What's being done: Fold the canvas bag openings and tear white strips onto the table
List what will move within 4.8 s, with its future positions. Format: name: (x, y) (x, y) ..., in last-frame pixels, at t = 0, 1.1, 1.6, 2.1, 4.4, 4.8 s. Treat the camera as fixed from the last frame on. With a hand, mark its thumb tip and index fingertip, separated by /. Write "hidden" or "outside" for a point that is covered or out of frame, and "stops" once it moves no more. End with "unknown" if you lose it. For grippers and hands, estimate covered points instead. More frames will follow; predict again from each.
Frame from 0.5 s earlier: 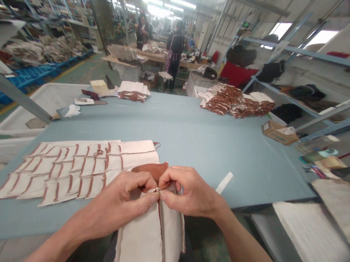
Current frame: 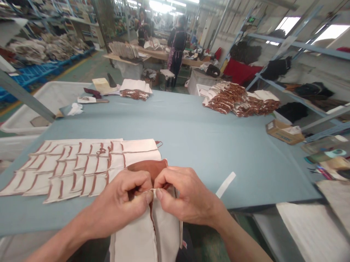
cream canvas bag with brown lining: (149, 226) (128, 218) (128, 217) (129, 225) (150, 223) (161, 237)
right hand: (161, 192)/(161, 197) (143, 190)/(148, 192) (139, 193)/(143, 197) (142, 200)/(144, 203) (178, 200)/(181, 212) (170, 211)/(176, 225)

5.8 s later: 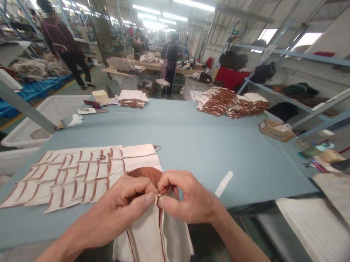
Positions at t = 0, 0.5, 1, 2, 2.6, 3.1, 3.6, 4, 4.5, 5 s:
cream canvas bag with brown lining: (154, 227) (153, 226) (151, 222) (146, 234) (150, 236) (149, 236) (146, 236) (155, 235) (157, 221) (157, 216)
left hand: (154, 193)/(144, 213) (154, 198)/(143, 214) (150, 194)/(140, 209) (136, 195)/(131, 211) (130, 210)/(149, 211) (133, 214)/(140, 211) (141, 209)/(135, 220) (154, 207)/(141, 223) unknown
right hand: (158, 202)/(164, 200) (155, 197)/(157, 196) (156, 187)/(160, 198) (152, 202)/(156, 200) (153, 213)/(155, 210) (155, 214)/(154, 215) (160, 210)/(157, 214) (164, 206)/(159, 214) (173, 194)/(180, 192) (170, 182)/(179, 185)

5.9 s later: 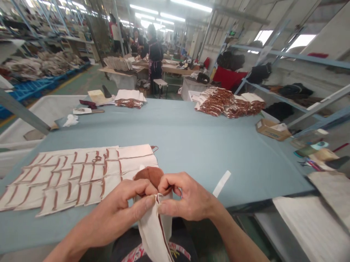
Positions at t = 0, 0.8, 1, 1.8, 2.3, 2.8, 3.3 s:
cream canvas bag with brown lining: (155, 217) (152, 222) (154, 219) (147, 221) (145, 227) (148, 217) (152, 220)
left hand: (154, 197)/(149, 215) (154, 206)/(144, 216) (150, 203)/(144, 217) (142, 202)/(131, 218) (136, 201)/(133, 218) unknown
right hand: (155, 212)/(166, 201) (153, 206)/(160, 207) (151, 205)/(156, 205) (147, 212)/(156, 212) (148, 208)/(155, 208) (152, 206)/(160, 204) (151, 210)/(160, 208)

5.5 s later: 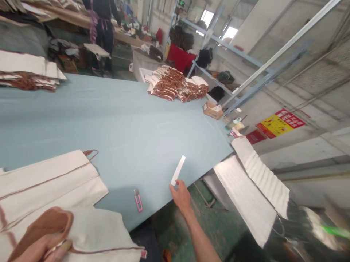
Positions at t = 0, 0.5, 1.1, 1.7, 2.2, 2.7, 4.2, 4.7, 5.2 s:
white fabric strip: (178, 170) (178, 170) (126, 188) (53, 249) outside outside outside outside (92, 221)
right hand: (170, 184)/(173, 181) (171, 176)/(172, 174) (123, 182)/(122, 195) (60, 240)/(70, 254) (87, 221)/(88, 226) unknown

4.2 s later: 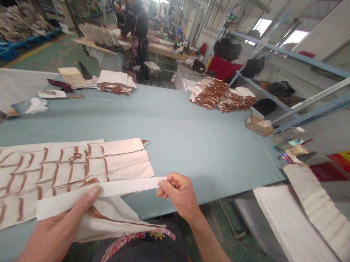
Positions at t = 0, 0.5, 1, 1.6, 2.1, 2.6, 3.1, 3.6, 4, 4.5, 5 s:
cream canvas bag with brown lining: hidden hidden hidden (122, 221) (122, 228) (127, 224) (125, 213) (122, 207) (123, 203) (121, 199) (116, 191)
white fabric strip: (104, 191) (101, 191) (171, 179) (139, 194) (138, 217) (152, 238) (142, 210) (140, 201) (140, 196) (144, 192) (143, 190)
right hand: (156, 182)/(159, 190) (157, 180)/(160, 191) (174, 171)/(178, 182) (141, 193)/(143, 182) (136, 212)/(139, 216) (146, 222)/(146, 231) (139, 200)/(140, 207) (137, 194)/(136, 201) (136, 189)/(133, 195) (137, 186)/(139, 184) (134, 184)/(139, 185)

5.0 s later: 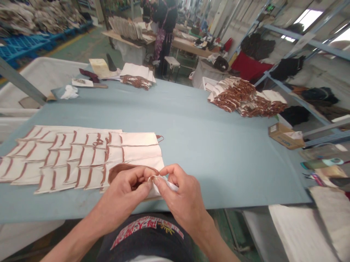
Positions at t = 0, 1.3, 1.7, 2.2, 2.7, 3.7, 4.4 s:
cream canvas bag with brown lining: (139, 182) (154, 220) (151, 234) (163, 246) (166, 251) (160, 237) (161, 223)
white fabric strip: (164, 186) (144, 237) (139, 254) outside outside outside (177, 259)
left hand: (155, 182)/(155, 187) (142, 194)/(133, 208) (145, 207)/(129, 223) (156, 213)/(139, 231) (165, 225)/(149, 242) (146, 230)/(172, 222) (161, 217)/(152, 233)
right hand: (156, 178)/(159, 180) (150, 194)/(144, 197) (149, 208)/(149, 212) (166, 212)/(166, 215) (158, 236)/(164, 216) (164, 229)/(169, 230) (177, 216)/(176, 230)

